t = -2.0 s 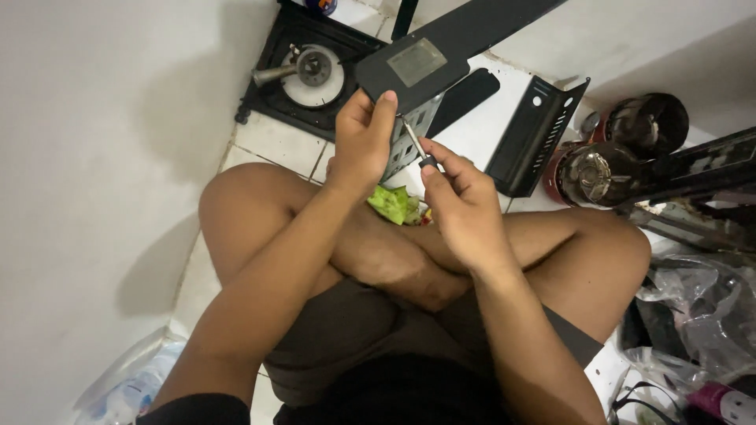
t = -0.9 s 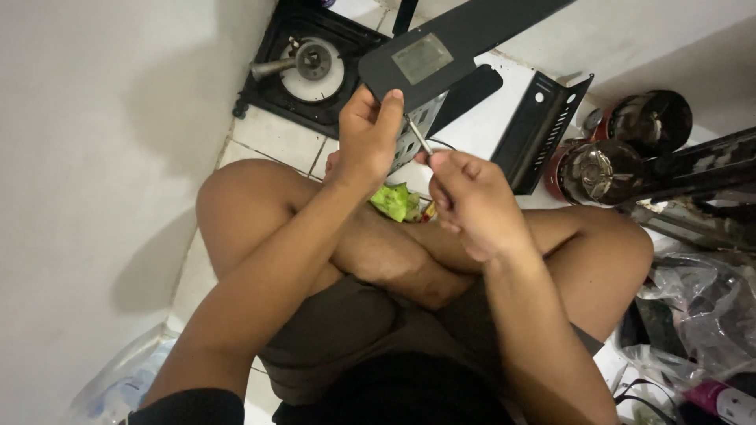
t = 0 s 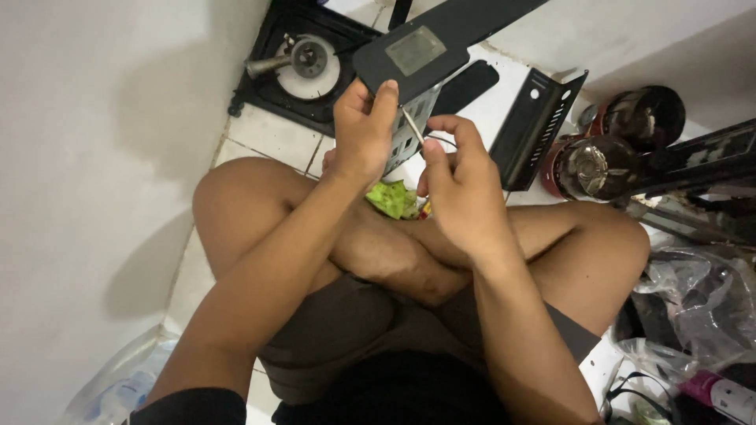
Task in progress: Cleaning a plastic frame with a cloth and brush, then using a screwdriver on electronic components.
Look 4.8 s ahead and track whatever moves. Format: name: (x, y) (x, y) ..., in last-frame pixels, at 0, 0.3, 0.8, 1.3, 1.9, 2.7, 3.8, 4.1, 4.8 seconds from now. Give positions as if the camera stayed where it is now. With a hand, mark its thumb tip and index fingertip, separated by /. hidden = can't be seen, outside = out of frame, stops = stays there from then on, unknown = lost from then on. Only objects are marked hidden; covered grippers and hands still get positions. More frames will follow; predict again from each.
black portable stove frame: (439, 42) (441, 43) (437, 39) (442, 41) (442, 43) (446, 45) (452, 50) stops
black-handled screwdriver: (422, 139) (434, 154) (433, 147) (428, 137) (441, 157) (437, 152) (427, 139) (422, 137) (448, 190)
left hand: (390, 90)/(399, 91) (390, 91)/(398, 91) (388, 84)/(398, 84) (395, 88)/(403, 88) (396, 90)/(403, 95) (398, 92)/(406, 95) (404, 102)/(408, 106) (407, 102)/(414, 104) (410, 103)/(414, 113)
right hand: (432, 147)/(432, 123) (421, 156)/(438, 115) (420, 152)/(449, 103) (429, 160)/(416, 142) (441, 140)/(419, 129) (422, 155)/(421, 148) (438, 139)/(420, 150) (430, 148)/(430, 131) (437, 153)/(417, 141)

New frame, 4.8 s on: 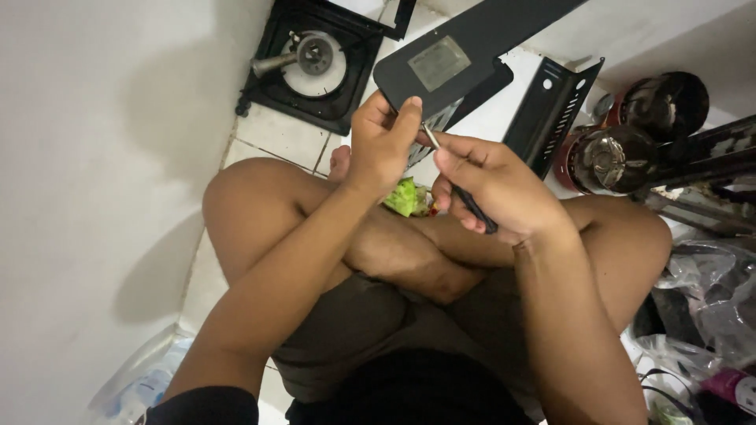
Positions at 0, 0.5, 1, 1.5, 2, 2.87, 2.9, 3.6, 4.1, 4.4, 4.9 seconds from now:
black portable stove frame: (461, 50) (457, 47) (454, 44) (460, 44) (477, 63) (494, 80) (495, 80) (518, 87) (497, 82) (492, 83) (512, 91)
black-handled screwdriver: (458, 189) (452, 162) (448, 158) (454, 162) (454, 169) (481, 203) (481, 205) (512, 167) (510, 156) (503, 161) (530, 143)
left hand: (417, 102)/(422, 111) (410, 98)/(415, 107) (408, 99)/(412, 104) (411, 99)/(417, 107) (428, 125)/(431, 131) (447, 153)/(454, 146) (448, 154)/(455, 147) (479, 180)/(465, 169) (452, 162)/(450, 172) (445, 166)/(449, 166) (476, 186)/(452, 192)
right hand: (446, 152)/(425, 140) (429, 164)/(438, 126) (436, 173)/(436, 127) (435, 165)/(441, 142) (458, 179)/(457, 163) (451, 210)/(467, 181) (449, 212)/(468, 180) (525, 116)/(519, 131) (491, 139)/(493, 129) (491, 143)/(490, 127) (515, 140)/(516, 126)

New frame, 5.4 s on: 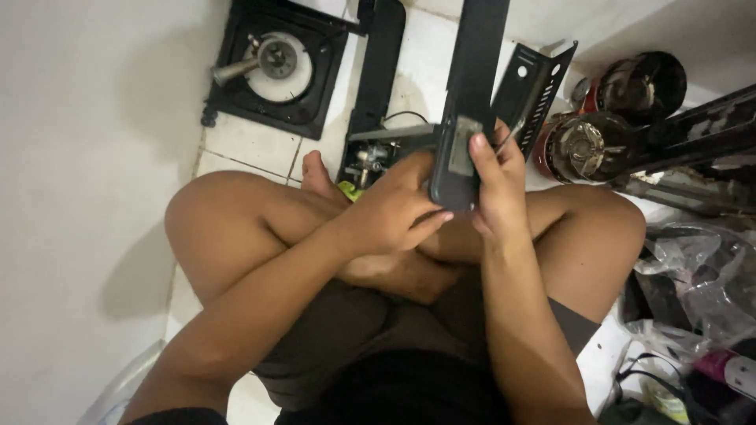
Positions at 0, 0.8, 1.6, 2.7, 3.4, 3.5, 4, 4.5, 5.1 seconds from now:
black portable stove frame: (463, 112) (513, 113) (489, 185) (483, 182) (483, 181) (490, 174) (557, 131) (458, 70) (406, 64)
black-handled screwdriver: (501, 146) (586, 147) (548, 178) (527, 166) hidden hidden hidden (485, 201) (439, 178)
left hand: (455, 217)/(445, 208) (444, 159)/(463, 133) (464, 193)/(458, 163) (462, 193)/(452, 170) (467, 192)/(458, 164) (478, 196)/(468, 166) (500, 184)/(504, 150) (426, 121)/(432, 88) (329, 97)/(354, 41)
right hand: (483, 136)/(481, 122) (566, 139)/(540, 115) (531, 153)/(522, 144) (514, 142)/(502, 143) (515, 147)/(510, 147) (531, 145)/(527, 143) (601, 190)/(639, 197) (451, 172)/(483, 166) (404, 168)/(425, 150)

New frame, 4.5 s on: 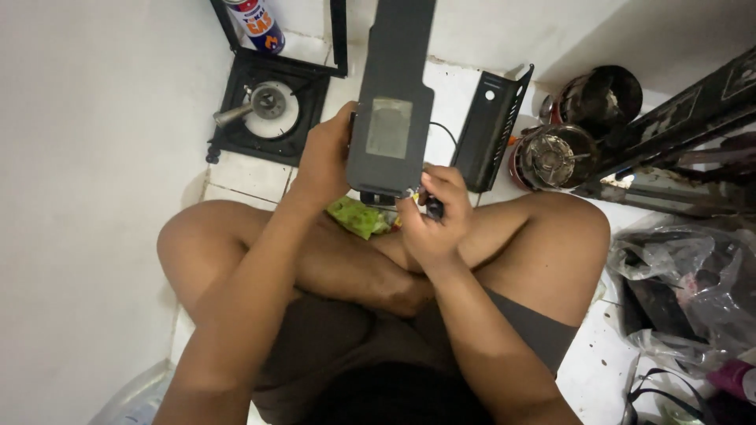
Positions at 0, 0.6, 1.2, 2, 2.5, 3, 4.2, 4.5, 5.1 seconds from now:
black portable stove frame: (393, 94) (355, 93) (323, 83) (329, 93) (330, 96) (335, 95) (358, 96) (362, 94) (366, 95)
black-handled screwdriver: (433, 208) (397, 191) (358, 194) (377, 185) (407, 189) (406, 183) (421, 194) stops
left hand: (375, 141)/(376, 112) (289, 127)/(307, 79) (318, 138)/(305, 98) (345, 176)/(341, 139) (355, 174)/(293, 106) (359, 179)/(309, 122) (373, 180)/(323, 135) (375, 177)/(342, 122) (378, 177)/(356, 129)
right hand: (401, 183)/(425, 175) (366, 185)/(381, 167) (333, 183)/(338, 173) (365, 190)/(363, 145) (395, 199)/(383, 173) (399, 194)/(385, 172) (411, 205)/(398, 181) (431, 180)/(412, 195) (405, 204)/(408, 161)

